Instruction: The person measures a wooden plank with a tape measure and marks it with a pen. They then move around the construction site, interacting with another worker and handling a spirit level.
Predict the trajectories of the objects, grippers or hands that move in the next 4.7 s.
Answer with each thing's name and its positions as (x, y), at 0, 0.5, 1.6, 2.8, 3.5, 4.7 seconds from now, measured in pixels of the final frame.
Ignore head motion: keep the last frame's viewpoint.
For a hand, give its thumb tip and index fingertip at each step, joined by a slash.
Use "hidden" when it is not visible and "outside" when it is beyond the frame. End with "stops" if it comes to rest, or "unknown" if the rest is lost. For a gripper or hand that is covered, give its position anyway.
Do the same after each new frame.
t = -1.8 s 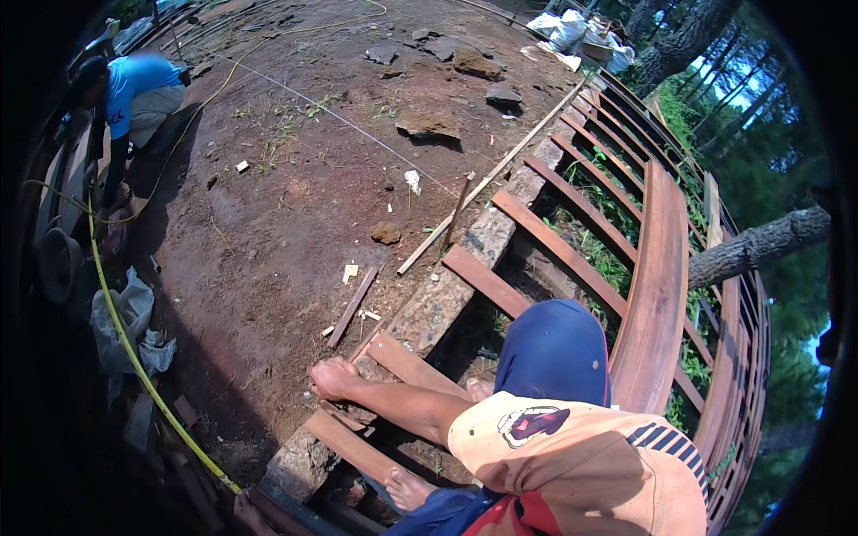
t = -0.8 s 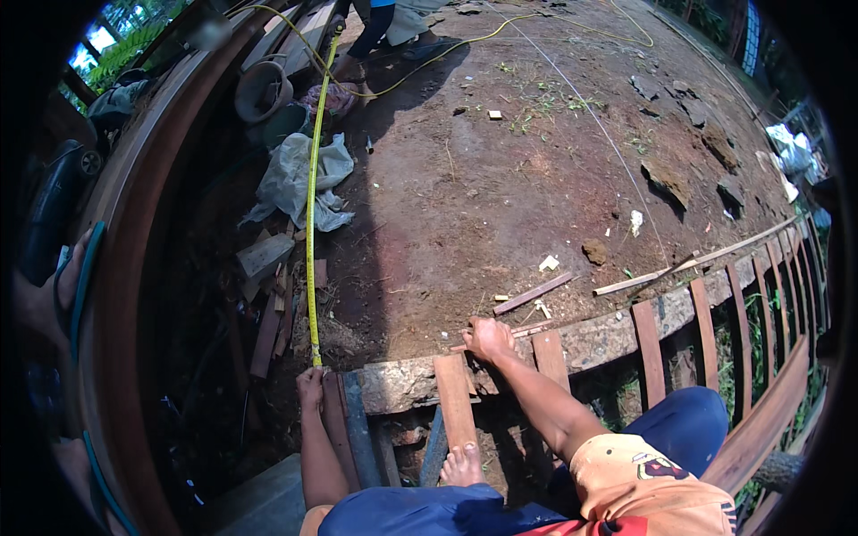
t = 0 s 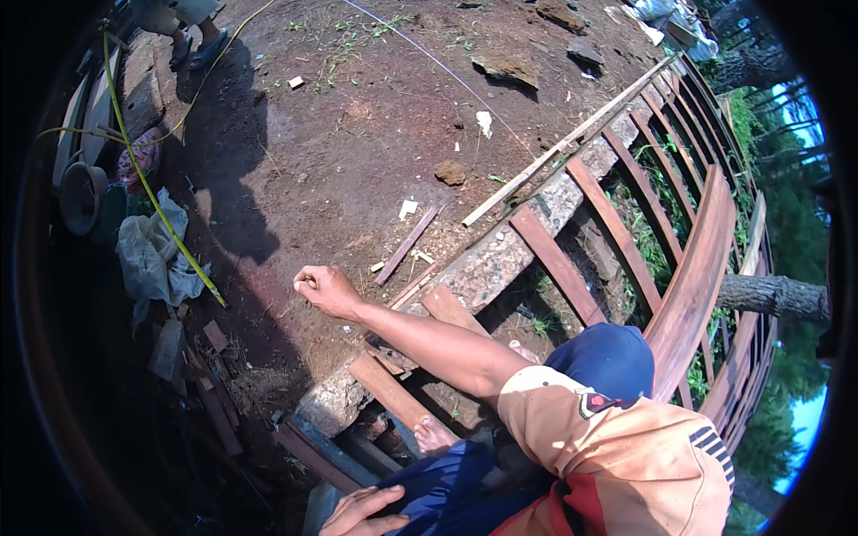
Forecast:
left hand: outside/(402, 518) (464, 501)/(444, 491) (786, 221)/(766, 226) outside (686, 33)/(684, 35) (698, 22)/(696, 24)
right hand: (296, 283)/(299, 283) (495, 338)/(491, 325) (790, 298)/(774, 300) (753, 173)/(748, 178) (774, 99)/(771, 103) (762, 92)/(761, 96)

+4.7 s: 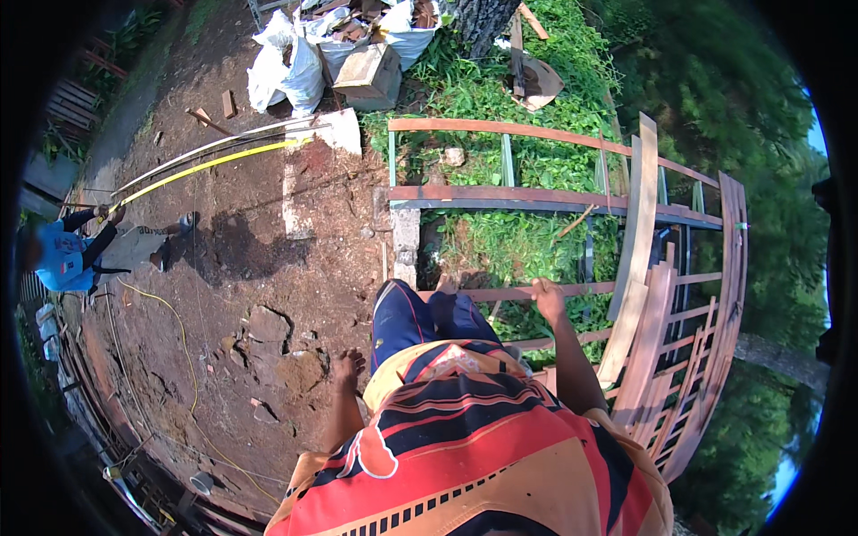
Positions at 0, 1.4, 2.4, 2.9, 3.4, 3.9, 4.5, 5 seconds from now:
yellow tape measure: (204, 166) (204, 166) (334, 125) stops
left hand: (353, 348)/(356, 350) (359, 146)/(365, 159) (384, 127)/(385, 130) (387, 125)/(389, 129) stops
right hand: (535, 278)/(536, 288) (462, 141)/(464, 141) (428, 111)/(430, 112) (403, 126)/(406, 126) stops

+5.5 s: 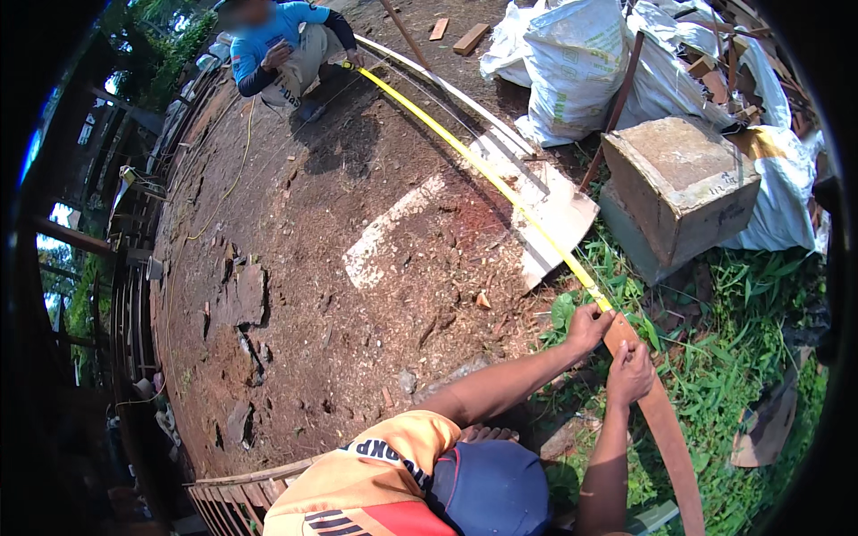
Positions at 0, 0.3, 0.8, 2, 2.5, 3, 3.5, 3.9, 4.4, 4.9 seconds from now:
yellow tape measure: (493, 178) (492, 177) (480, 165) (502, 176) (496, 179) (491, 175) (513, 196) (517, 201) (520, 207) (531, 214)
right hand: (627, 343)/(632, 350) (628, 343)/(632, 352) (629, 340)/(635, 347) (638, 329)/(645, 334) (633, 336)/(638, 342) stops

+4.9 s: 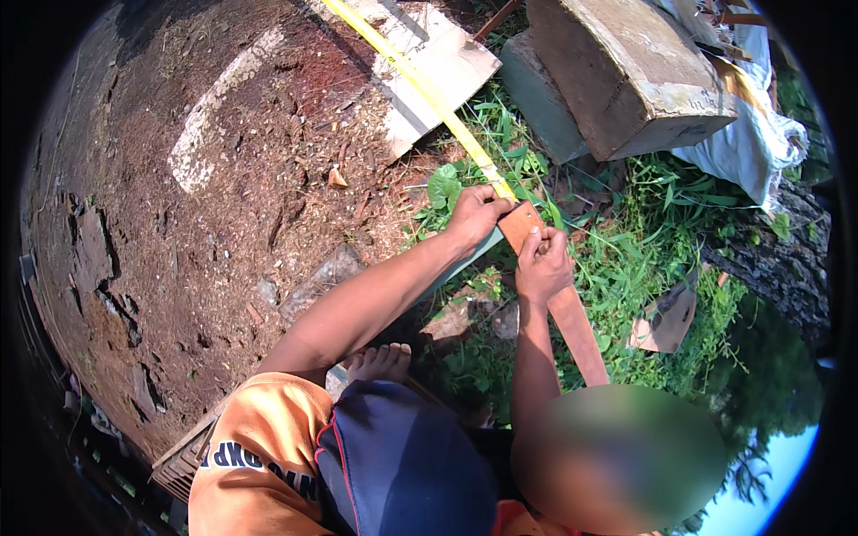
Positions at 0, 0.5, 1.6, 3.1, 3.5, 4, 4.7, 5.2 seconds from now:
yellow tape measure: (402, 64) (358, 23) (353, 17) (359, 26) (360, 26) (360, 26) (353, 10) (486, 128)
left hand: (511, 203)/(513, 205) (509, 199)/(513, 199) (508, 196)/(511, 196) (507, 197)/(510, 197) (507, 197)/(511, 196) (506, 197)/(511, 196) (520, 191)/(508, 193) (530, 199)/(519, 199)
right hand: (537, 229)/(544, 237) (535, 225)/(543, 233) (534, 226)/(542, 233) (535, 225)/(542, 233) (535, 226)/(542, 234) (534, 225)/(541, 233) (541, 216)/(548, 220) (548, 211)/(559, 216)

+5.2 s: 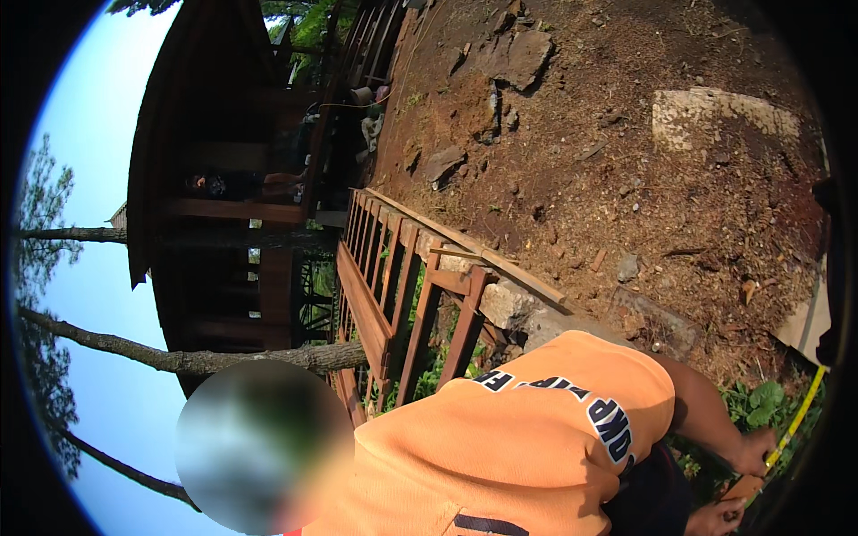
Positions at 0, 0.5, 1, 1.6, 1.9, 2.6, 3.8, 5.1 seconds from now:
left hand: (758, 473)/(758, 464) (754, 474)/(754, 466) (763, 457)/(760, 460) (765, 455)/(761, 462) (766, 459)/(758, 465) (766, 470)/(761, 473) (765, 465)/(763, 467) (763, 463)/(760, 466)
right hand: (749, 496)/(743, 506) (740, 502)/(732, 508) (743, 491)/(737, 501) (742, 493)/(738, 501) (743, 494)/(738, 503) (760, 479)/(762, 482) stops

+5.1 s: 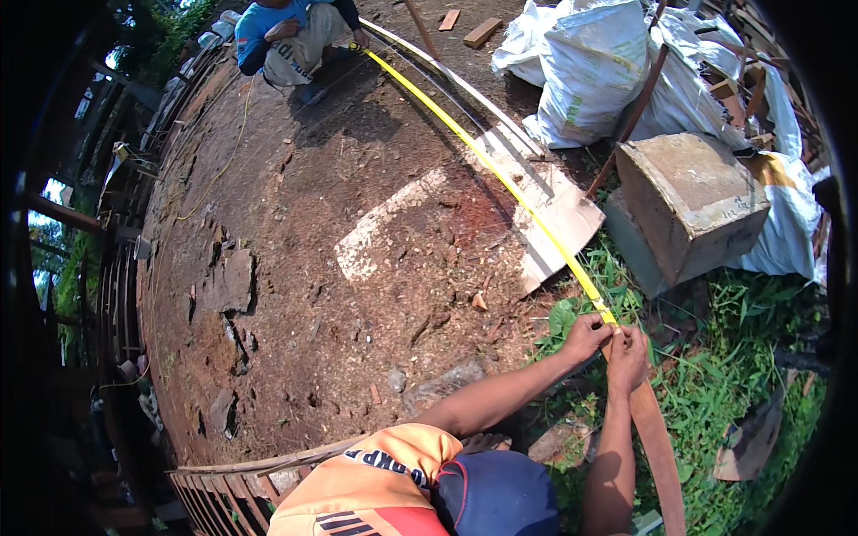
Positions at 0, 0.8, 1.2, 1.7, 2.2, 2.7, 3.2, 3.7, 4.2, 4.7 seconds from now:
yellow tape measure: (504, 178) (510, 183) (510, 184) (512, 185) (512, 187) (512, 188) (512, 186) (513, 189) (531, 216) (508, 180)
left hand: (613, 326)/(615, 329) (612, 326)/(613, 330) (612, 325)/(612, 329) (612, 326)/(612, 329) (611, 325)/(611, 330) (612, 324)/(611, 331) (610, 325)/(608, 330) (609, 325)/(608, 329) (531, 280)/(546, 289) (489, 170)/(490, 174)

